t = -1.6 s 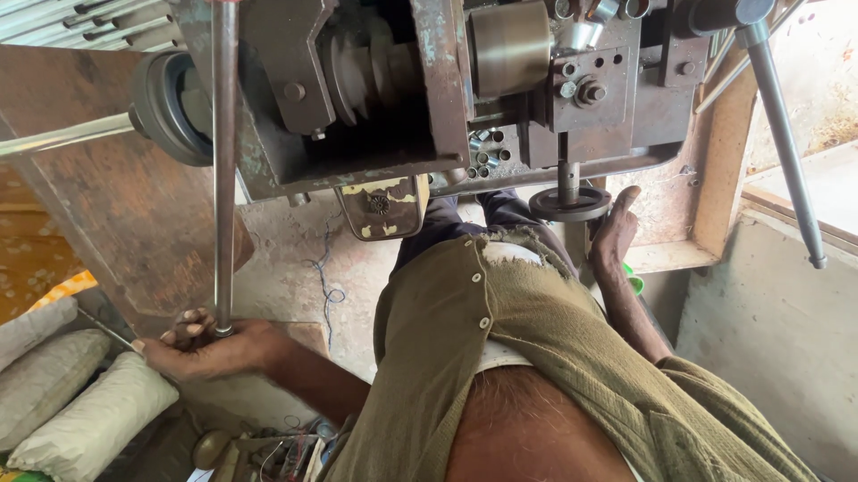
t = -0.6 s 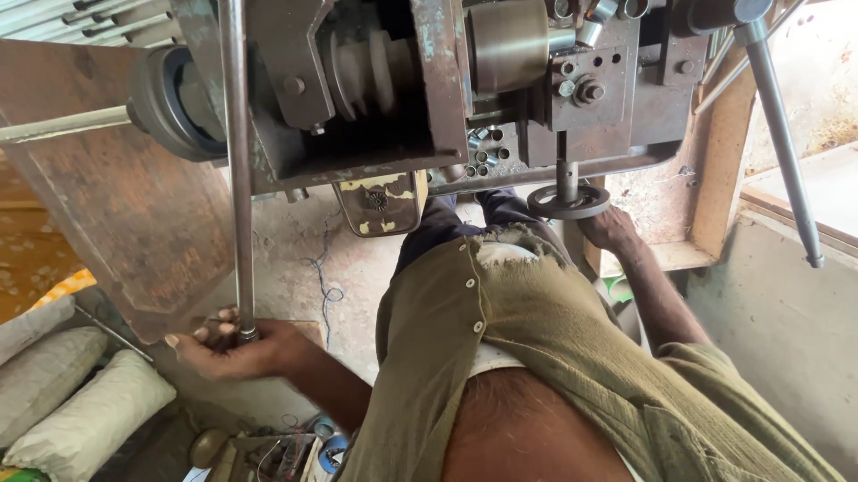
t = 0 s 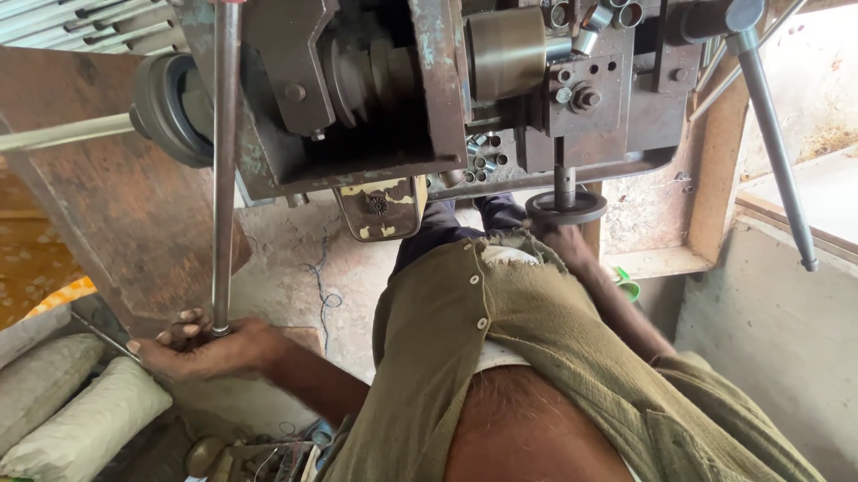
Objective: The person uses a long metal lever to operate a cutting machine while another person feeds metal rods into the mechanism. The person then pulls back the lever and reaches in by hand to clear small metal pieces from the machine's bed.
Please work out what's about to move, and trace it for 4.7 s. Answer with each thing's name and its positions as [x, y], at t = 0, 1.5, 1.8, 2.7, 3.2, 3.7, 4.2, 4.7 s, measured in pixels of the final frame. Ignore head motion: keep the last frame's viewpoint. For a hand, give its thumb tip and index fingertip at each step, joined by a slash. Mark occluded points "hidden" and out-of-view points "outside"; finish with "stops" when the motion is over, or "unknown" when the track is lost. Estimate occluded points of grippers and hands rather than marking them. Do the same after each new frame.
left hand: [146, 356]/[160, 333] [195, 326]/[156, 342] [198, 324]/[159, 340] [144, 348]/[175, 342] [144, 349]/[174, 337] [191, 324]/[151, 337] [181, 329]/[164, 340] [150, 357]/[161, 330]
right hand: [544, 217]/[540, 211] [542, 222]/[525, 214] [546, 211]/[540, 200] [628, 198]/[584, 213] [599, 205]/[580, 223] [578, 234]/[566, 233] [553, 210]/[542, 210] [551, 223]/[543, 223]

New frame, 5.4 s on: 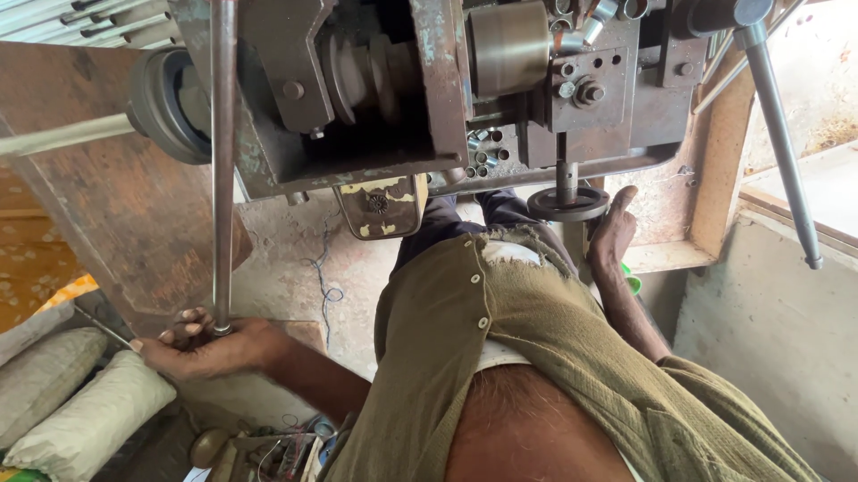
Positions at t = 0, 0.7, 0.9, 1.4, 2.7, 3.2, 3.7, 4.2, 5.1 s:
left hand: [144, 350]/[175, 336] [161, 352]/[155, 330] [199, 318]/[157, 338] [137, 349]/[173, 338] [169, 343]/[155, 335] [186, 330]/[147, 339] [152, 341]/[155, 334] [148, 356]/[151, 329] [139, 342]/[167, 331]
right hand: [637, 190]/[602, 224] [555, 231]/[549, 223] [547, 208]/[538, 207] [575, 215]/[570, 211] [551, 213]/[545, 227] [540, 229]/[535, 231] [558, 226]/[549, 221] [592, 204]/[570, 208] [523, 209]/[526, 209]

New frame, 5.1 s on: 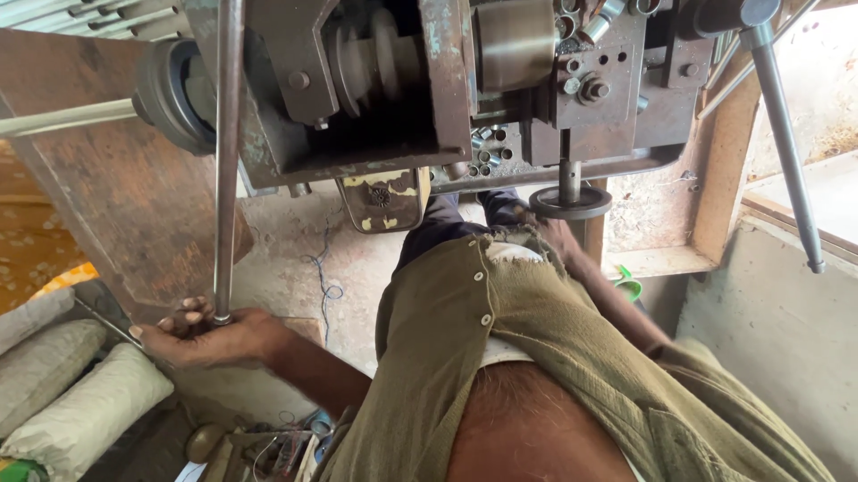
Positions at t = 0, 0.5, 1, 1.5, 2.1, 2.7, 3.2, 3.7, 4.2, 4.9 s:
left hand: [143, 336]/[170, 325] [200, 315]/[165, 327] [142, 334]/[162, 323] [131, 334]/[171, 322] [139, 332]/[177, 323] [149, 329]/[180, 320] [147, 318]/[158, 317] [132, 329]/[173, 324] [140, 329]/[174, 315] [153, 327]/[169, 311]
right hand: [525, 208]/[529, 209] [549, 203]/[541, 204] [579, 211]/[568, 209] [623, 195]/[588, 199] [618, 191]/[588, 217] [545, 219]/[526, 218] [546, 221]/[532, 222] [590, 198]/[565, 216] [630, 184]/[595, 218] [568, 202]/[545, 210]

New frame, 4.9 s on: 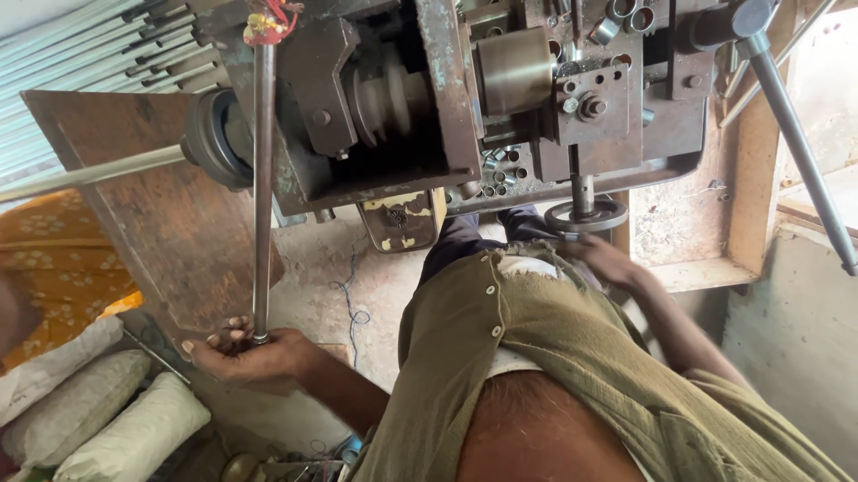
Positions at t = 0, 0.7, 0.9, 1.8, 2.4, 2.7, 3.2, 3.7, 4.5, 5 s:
left hand: [196, 350]/[209, 335] [180, 351]/[212, 342] [181, 350]/[213, 341] [185, 350]/[211, 341] [199, 354]/[210, 337] [222, 348]/[208, 341] [205, 347]/[209, 345] [190, 359]/[204, 344] [185, 353]/[215, 349] [208, 354]/[199, 344]
right hand: [586, 223]/[564, 231] [600, 225]/[584, 226] [566, 227]/[557, 238] [590, 218]/[581, 237] [571, 232]/[554, 230] [549, 222]/[546, 222] [546, 227]/[545, 222] [562, 228]/[555, 236] [639, 209]/[611, 239] [610, 238]/[597, 245]

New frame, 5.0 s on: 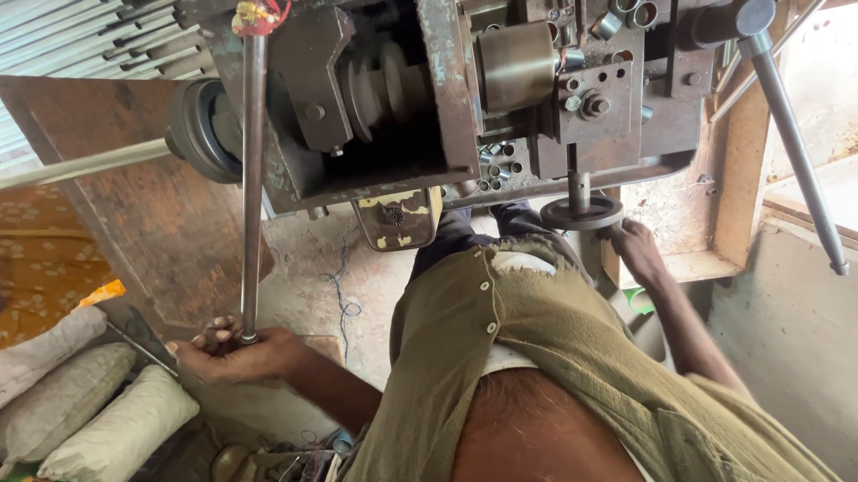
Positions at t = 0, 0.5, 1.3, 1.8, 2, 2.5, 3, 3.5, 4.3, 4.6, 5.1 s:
left hand: [195, 348]/[185, 337] [239, 323]/[200, 339] [175, 358]/[186, 335] [186, 357]/[195, 339] [194, 357]/[182, 335] [195, 355]/[183, 337] [211, 332]/[180, 341] [221, 340]/[202, 334] [185, 351]/[187, 336] [181, 354]/[196, 332] [209, 341]/[178, 339]
right hand: [605, 230]/[591, 237] [560, 213]/[544, 210] [594, 225]/[587, 215] [638, 205]/[602, 209] [647, 202]/[606, 209] [638, 201]/[606, 231] [604, 231]/[592, 234] [562, 209]/[547, 205] [625, 209]/[591, 225] [650, 202]/[608, 233] [627, 203]/[599, 233]

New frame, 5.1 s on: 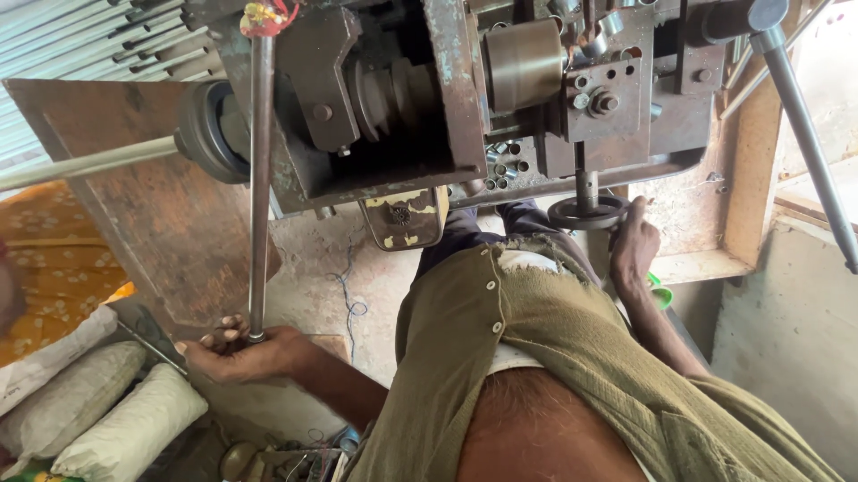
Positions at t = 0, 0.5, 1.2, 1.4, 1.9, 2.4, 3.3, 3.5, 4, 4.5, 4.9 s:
left hand: [216, 340]/[186, 338] [185, 352]/[197, 333] [201, 343]/[189, 332] [194, 348]/[187, 333] [185, 357]/[191, 330] [179, 350]/[206, 340] [230, 334]/[196, 342] [256, 321]/[213, 349] [187, 346]/[199, 341] [220, 330]/[182, 342] [201, 357]/[175, 334]
right hand: [633, 203]/[605, 233] [604, 233]/[591, 238] [568, 242]/[554, 231] [606, 223]/[594, 219] [644, 206]/[604, 216] [651, 202]/[610, 232] [561, 224]/[549, 223] [574, 216]/[564, 214] [578, 226]/[573, 220] [648, 207]/[609, 211] [658, 203]/[625, 238]

